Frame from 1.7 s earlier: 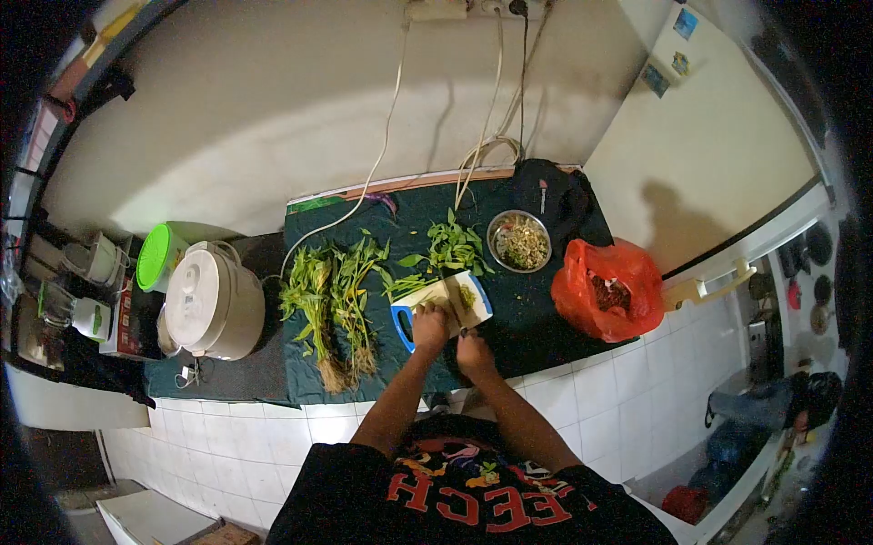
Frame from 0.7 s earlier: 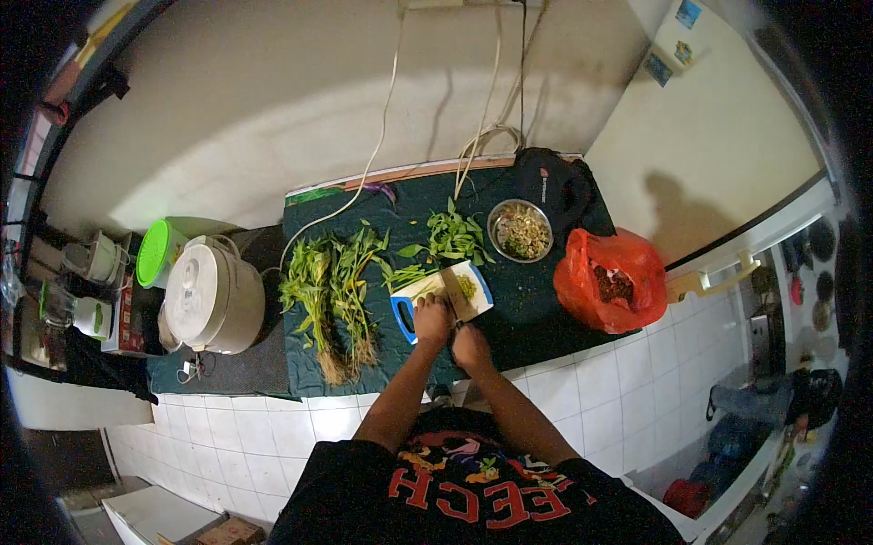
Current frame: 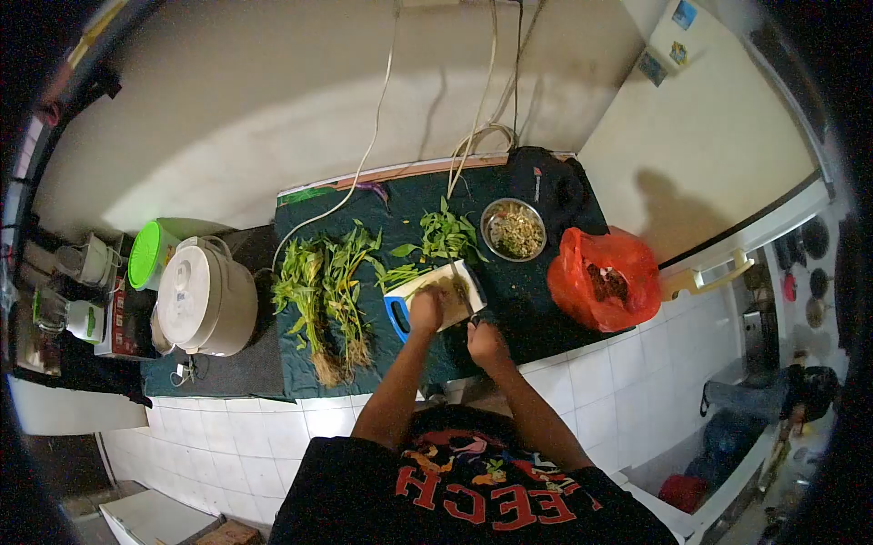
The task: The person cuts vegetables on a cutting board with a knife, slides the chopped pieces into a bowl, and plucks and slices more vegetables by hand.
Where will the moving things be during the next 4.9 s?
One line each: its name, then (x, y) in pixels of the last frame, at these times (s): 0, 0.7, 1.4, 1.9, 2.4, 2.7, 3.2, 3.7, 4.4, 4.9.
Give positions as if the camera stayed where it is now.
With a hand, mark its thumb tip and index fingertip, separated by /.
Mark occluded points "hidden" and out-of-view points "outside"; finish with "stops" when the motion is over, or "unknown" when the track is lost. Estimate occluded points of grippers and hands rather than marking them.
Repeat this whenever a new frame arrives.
kitchen knife with black handle: (464, 294) (460, 308) (454, 304) (453, 299) (450, 303) (448, 302) (445, 300) (445, 301) (442, 298) (440, 305)
left hand: (440, 297)/(443, 294) (415, 292)/(413, 288) (433, 310)/(437, 303) (428, 317)/(438, 305) (429, 318)/(441, 305) (428, 317)/(437, 305) (427, 317)/(437, 306) (428, 316)/(428, 301) stops
right hand: (470, 324)/(479, 332) (469, 347)/(482, 351) (458, 345)/(470, 346) (453, 332)/(464, 331) (454, 335)/(463, 338) (451, 336)/(460, 336) (451, 329)/(460, 331) (446, 333)/(457, 332) (444, 328)/(452, 329) (446, 332)/(453, 336)

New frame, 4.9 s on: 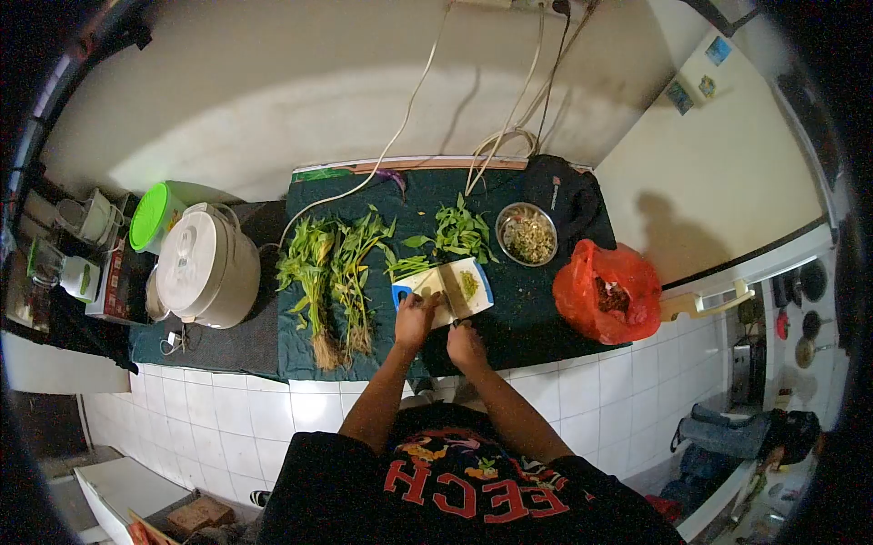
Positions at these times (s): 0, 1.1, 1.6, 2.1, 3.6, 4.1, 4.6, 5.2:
kitchen knife with black handle: (449, 300) (444, 296) (442, 297) (440, 302) (471, 307) (460, 297) stops
left hand: (430, 310)/(437, 292) (430, 306)/(412, 285) (432, 304)/(411, 285) (432, 302)/(412, 285) (426, 299)/(432, 290) (425, 306)/(430, 295) (428, 310)/(436, 299) (424, 304)/(380, 274)
right hand: (452, 327)/(458, 332) (449, 323)/(454, 327) (444, 324)/(452, 326) (444, 330)/(447, 339) (473, 344)/(485, 348) (463, 325)/(473, 330) (467, 331)/(479, 336) (462, 331)/(469, 335)

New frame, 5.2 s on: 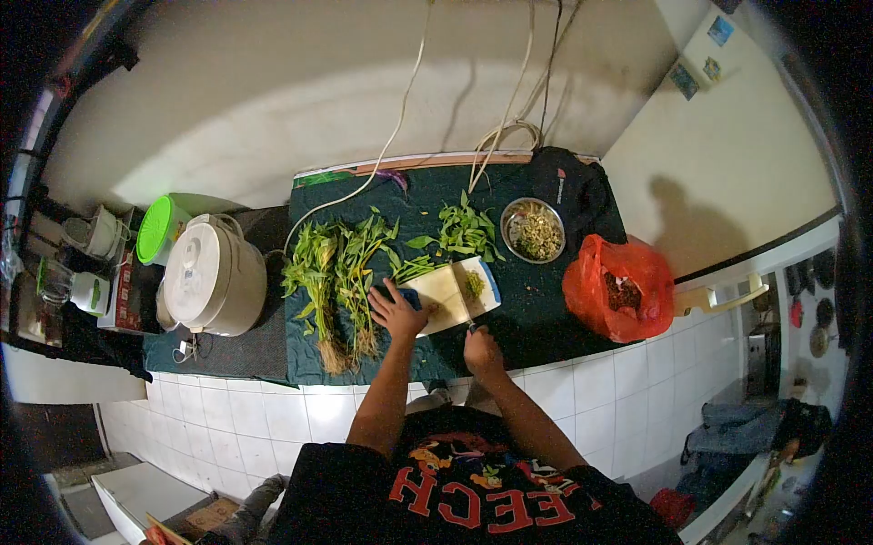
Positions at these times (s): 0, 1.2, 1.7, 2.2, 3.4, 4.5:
kitchen knife with black handle: (464, 300) (461, 303) (458, 302) (454, 303) (448, 305) (440, 302)
right hand: (467, 334)/(476, 336) (467, 342)/(476, 347) (463, 332)/(474, 333) (453, 336)/(462, 341) (452, 335)/(460, 339) (437, 330)/(449, 334)

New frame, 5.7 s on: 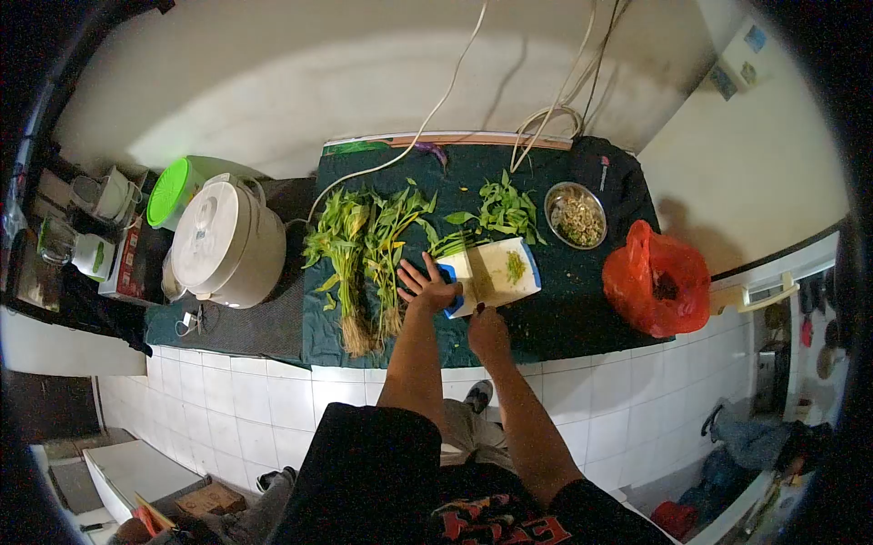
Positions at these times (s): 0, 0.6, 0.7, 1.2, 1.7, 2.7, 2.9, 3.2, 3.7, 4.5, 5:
kitchen knife with black handle: (475, 283) (514, 278) (517, 284) (512, 283) (533, 294) (561, 283) (562, 297) (555, 316) (564, 312) (586, 222) (610, 223)
white cutting board with blue handle: (487, 277) (487, 277) (487, 277) (487, 277) (487, 277) (487, 276) (478, 280) (482, 277) (486, 276) (519, 219) (555, 206)
chopped green stem pieces: (514, 267) (514, 267) (514, 267) (514, 267) (514, 267) (514, 267) (505, 273) (507, 269) (515, 266) (552, 199) (595, 205)
left hand: (465, 286)/(423, 254) (467, 286)/(425, 252) (467, 290)/(424, 254) (440, 274)/(441, 252) (497, 278)/(526, 266) (489, 270)/(485, 266) (458, 288)/(448, 286) (456, 283)/(438, 279) (463, 283)/(445, 280) (503, 237)/(509, 234) (556, 214)/(538, 204)
right hand: (474, 314)/(483, 320) (518, 308)/(528, 316) (521, 313)/(533, 319) (532, 317)/(544, 312) (553, 322)/(564, 315) (575, 312)/(573, 326) (577, 328)/(575, 340) (570, 341)/(571, 350) (579, 339)/(582, 341) (599, 266)/(599, 269) (610, 243)/(609, 254)

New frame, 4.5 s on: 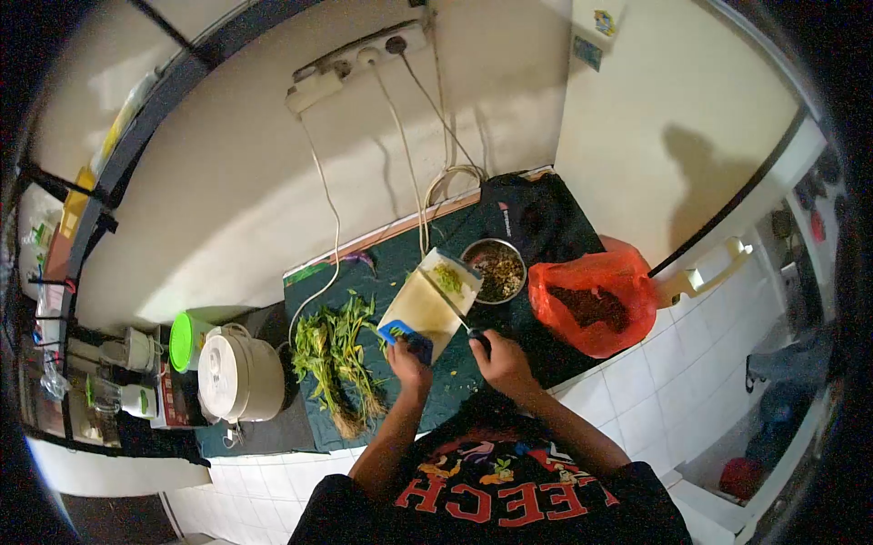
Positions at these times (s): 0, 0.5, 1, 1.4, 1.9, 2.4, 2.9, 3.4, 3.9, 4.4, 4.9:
kitchen knife with black handle: (456, 308) (501, 282) (497, 286) (497, 279) (495, 285) (485, 342) (488, 370) (502, 378) (500, 387) (500, 381) (512, 363)
white cutting board with blue handle: (430, 304) (458, 278) (458, 277) (457, 280) (451, 283) (438, 357) (441, 365) stops
chopped green stem pieces: (447, 279) (501, 257) (501, 256) (501, 256) (501, 256) (501, 256) (501, 256) hidden hidden hidden hidden
left hand: (402, 338)/(409, 332) (442, 301)/(431, 293) (446, 301)/(435, 292) (446, 302)/(434, 292) (438, 307)/(431, 297) (395, 373)/(397, 371) (399, 377)/(392, 368) (428, 309)/(429, 304) (420, 335)/(420, 326) (428, 321)/(417, 314) (410, 323)/(407, 321)
right hand: (474, 344)/(484, 340) (505, 302)/(513, 308) (496, 311)/(504, 311) (498, 307)/(504, 310) (492, 309)/(500, 312) (505, 367)/(511, 360) (516, 397)/(522, 390) (521, 414)/(528, 408) (511, 421)/(520, 417) (509, 413)/(519, 409) (519, 396)/(530, 388)

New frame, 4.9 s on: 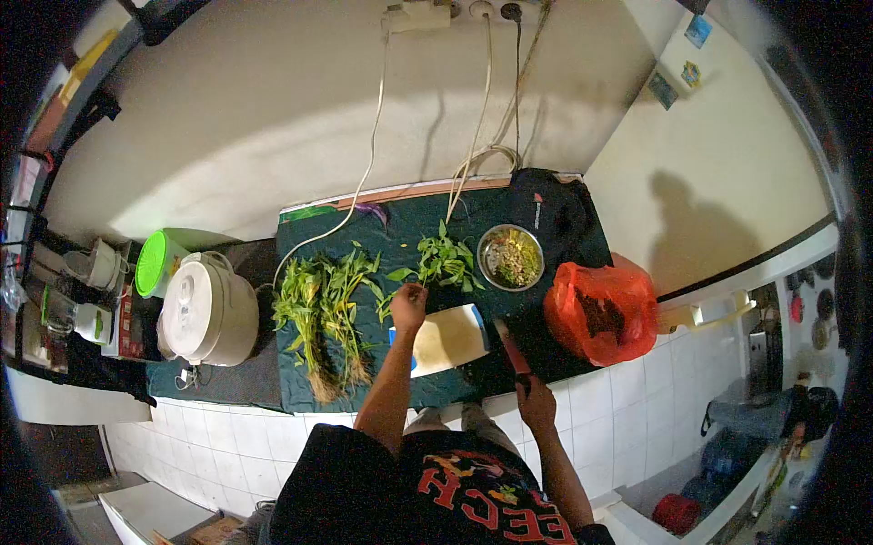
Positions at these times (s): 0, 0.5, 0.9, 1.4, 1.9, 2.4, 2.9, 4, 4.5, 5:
kitchen knife with black handle: (516, 353) (501, 328) (489, 314) (489, 314) (489, 314) (489, 314) (489, 314) hidden hidden hidden
single green leaf with stem: (400, 274) (400, 265) (406, 290) (424, 334) (430, 340) (431, 335) (422, 321) (411, 340) (427, 347) (437, 343)
left hand: (424, 290)/(420, 288) (407, 272)/(412, 265) (414, 285)/(413, 282) (418, 326)/(422, 321) (422, 343)/(430, 333) (433, 362)/(425, 339) (398, 340)/(407, 327) (364, 343)/(407, 301) (431, 373)/(423, 315) (430, 360)/(435, 352)
right hand: (520, 387)/(529, 381) (510, 365)/(522, 355) (475, 323)/(480, 317) (433, 317)/(432, 308) (445, 335)/(438, 318) (455, 332)/(452, 321) (462, 328)/(459, 313) (431, 358)/(425, 334) (442, 368)/(448, 359) (445, 372)/(436, 349)

